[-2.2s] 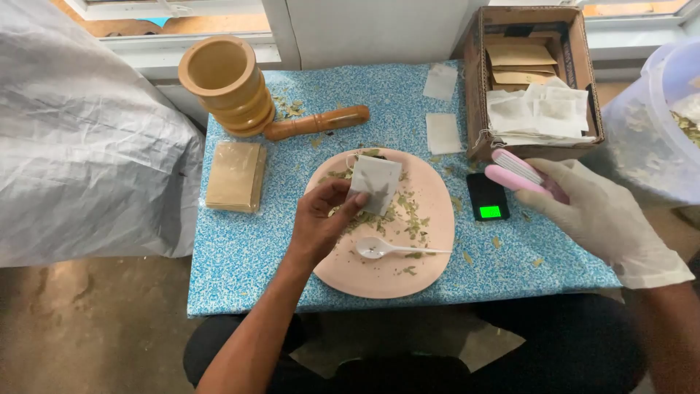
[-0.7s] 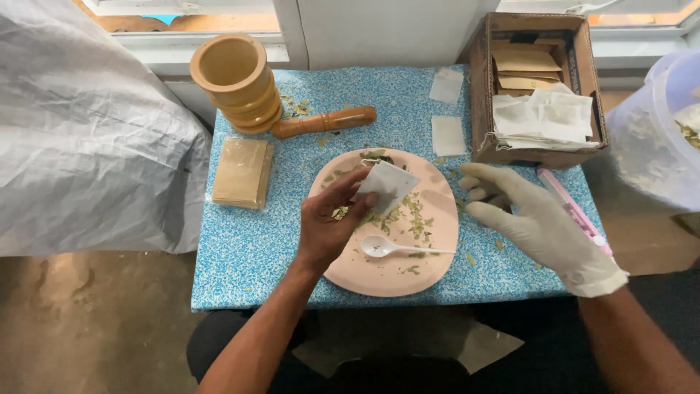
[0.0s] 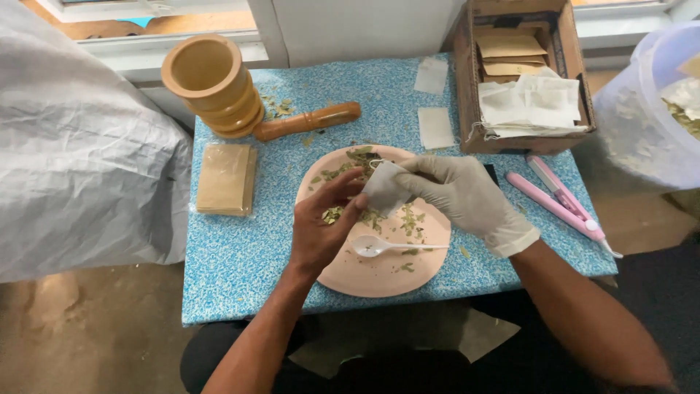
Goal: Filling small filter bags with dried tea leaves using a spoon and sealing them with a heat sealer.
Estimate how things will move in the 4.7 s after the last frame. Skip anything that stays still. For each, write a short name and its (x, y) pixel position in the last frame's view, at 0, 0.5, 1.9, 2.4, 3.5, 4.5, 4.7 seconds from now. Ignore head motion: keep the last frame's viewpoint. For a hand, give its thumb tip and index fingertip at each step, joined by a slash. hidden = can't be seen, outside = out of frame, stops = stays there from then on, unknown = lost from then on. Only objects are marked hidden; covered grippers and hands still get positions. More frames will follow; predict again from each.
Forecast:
sealed white tea bag: (385, 188) (539, 70) hidden hidden hidden hidden hidden
open white filter bag: (435, 127) (435, 127) (435, 127) (434, 129) (368, 202) (367, 191) (368, 194)
left hand: (368, 200)/(360, 168) (329, 178)/(331, 158) (319, 171)/(327, 157) (319, 171)/(327, 156) (375, 224)/(367, 177) (362, 201)/(366, 191) (363, 201)/(366, 190)
right hand: (399, 177)/(393, 169) (552, 65)/(554, 55) (447, 134)/(443, 131) (447, 131)/(447, 136) (381, 197)/(361, 168) (391, 192)/(380, 180) (388, 202)/(376, 192)

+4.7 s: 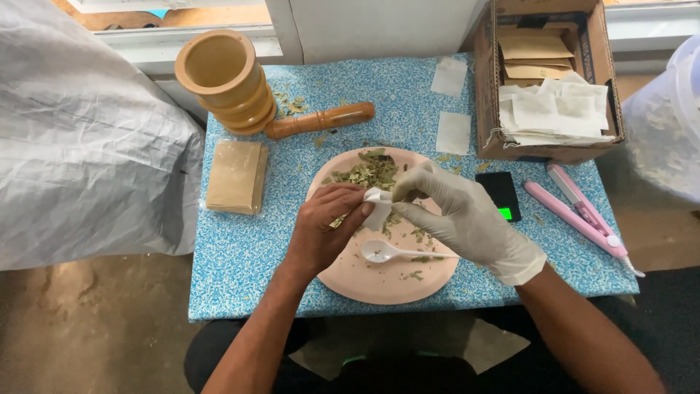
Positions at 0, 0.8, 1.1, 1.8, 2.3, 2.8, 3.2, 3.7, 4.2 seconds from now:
open white filter bag: (377, 208) (376, 216) (373, 220) (371, 208) (373, 205) (346, 210) (304, 193) stops
white plastic spoon: (395, 253) (395, 253) (395, 253) (395, 253) (395, 253) (395, 253) (393, 253) (380, 249) (341, 262)
left hand: (371, 205)/(375, 194) (364, 205)/(391, 190) (376, 223)/(392, 189) (367, 209)/(379, 201) (380, 230)/(372, 172) (365, 227)/(357, 181) (321, 207)/(306, 168) stops
right hand: (397, 208)/(386, 198) (394, 215)/(389, 210) (396, 207)/(390, 207) (394, 220)/(376, 200) (399, 214)/(381, 201) (364, 216)/(356, 208) (410, 253)/(418, 234) (394, 262)/(406, 251) (353, 270)/(355, 264)

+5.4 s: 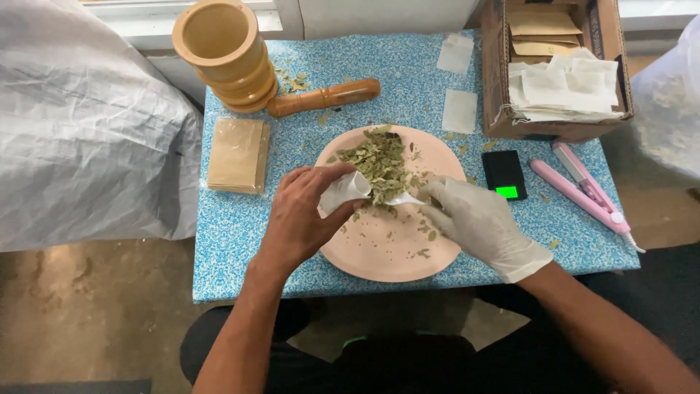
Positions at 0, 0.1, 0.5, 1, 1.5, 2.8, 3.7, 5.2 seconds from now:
open white filter bag: (345, 193) (348, 193) (357, 199) (359, 200) (364, 203) (360, 199) (323, 169) (351, 190)
white plastic spoon: (409, 198) (416, 192) (435, 183) (443, 173) (442, 177) (387, 184) (387, 238) (419, 176)
left hand: (354, 206)/(352, 167) (357, 208)/(355, 169) (367, 214)/(366, 175) (367, 215)/(367, 177) (376, 216)/(370, 184) (375, 213)/(366, 178) (336, 181)/(322, 147) (363, 206)/(355, 168)
right hand: (422, 209)/(429, 201) (427, 202)/(439, 196) (451, 190)/(453, 184) (457, 178)/(458, 174) (457, 180)/(456, 172) (436, 156)/(414, 164) (402, 237)/(406, 234) (435, 182)/(431, 170)

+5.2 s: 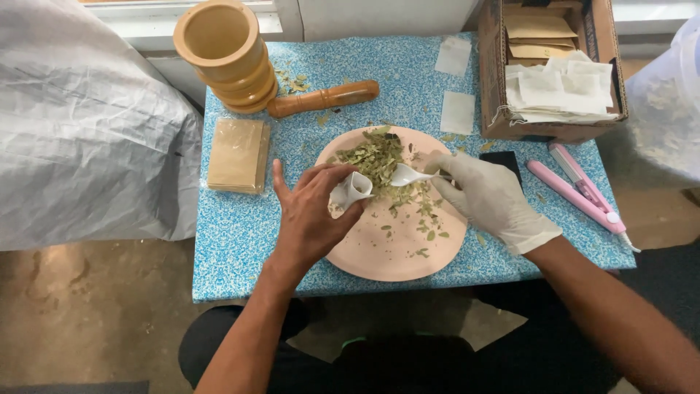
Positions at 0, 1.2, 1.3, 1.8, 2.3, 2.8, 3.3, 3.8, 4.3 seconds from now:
white plastic spoon: (419, 176) (411, 171) (407, 172) (406, 176) (463, 176) (437, 164) (421, 169) (416, 167) (410, 171)
right hand: (434, 181)/(430, 171) (432, 175)/(422, 168) (432, 176)/(420, 170) (429, 182)/(421, 169) (480, 174)/(482, 175) (448, 166)/(449, 161) (440, 171)/(436, 162) (445, 171)/(434, 163) (433, 169)/(421, 167)

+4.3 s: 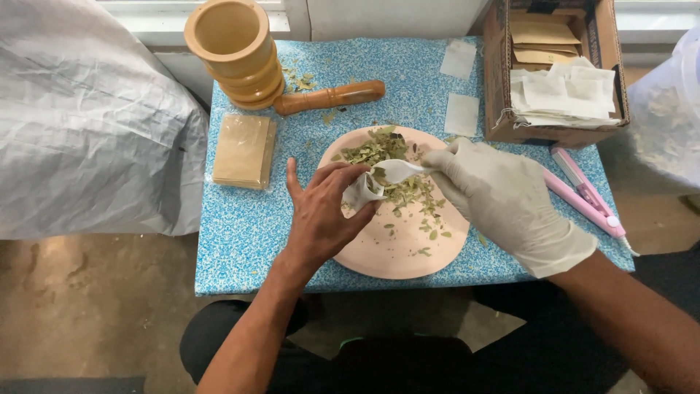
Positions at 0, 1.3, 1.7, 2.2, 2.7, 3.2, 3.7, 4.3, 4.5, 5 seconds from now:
open white filter bag: (364, 190) (354, 184) (356, 185) (366, 191) (365, 192) (364, 192) (365, 191) (365, 188) (366, 188) (377, 200)
white plastic spoon: (416, 170) (413, 179) (419, 168) (424, 164) (413, 171) (413, 169) (412, 169) (431, 191) (413, 220) (405, 230)
left hand: (376, 205)/(368, 167) (368, 199)/(358, 159) (370, 200)/(360, 161) (378, 205)/(369, 168) (376, 202)/(365, 166) (376, 202)/(362, 166) (378, 201)/(363, 169) (381, 200)/(363, 169) (380, 202)/(365, 169) (391, 212)/(384, 176)
right hand: (439, 167)/(427, 166) (421, 180)/(421, 174) (432, 171)/(428, 161) (443, 165)/(431, 154) (432, 169)/(424, 166) (436, 170)/(433, 168) (436, 172)/(430, 165) (450, 187)/(444, 189) (431, 223)/(432, 215) (421, 176)/(414, 172)

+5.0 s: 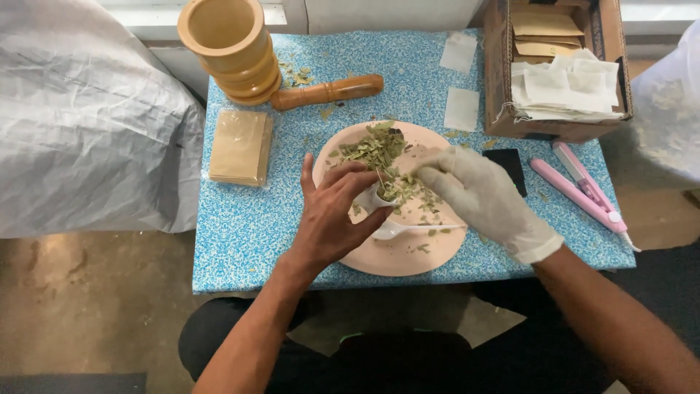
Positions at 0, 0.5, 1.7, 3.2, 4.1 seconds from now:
open white filter bag: (375, 198) (376, 199) (359, 186) (387, 174) (388, 180)
left hand: (389, 211)/(382, 175) (386, 211)/(377, 182) (370, 198)/(363, 161) (372, 177)/(371, 148) (379, 180)/(381, 169)
right hand: (420, 175)/(412, 170) (369, 180)/(382, 175) (386, 126)/(394, 124) (405, 175)/(399, 162) (401, 169)/(400, 161)

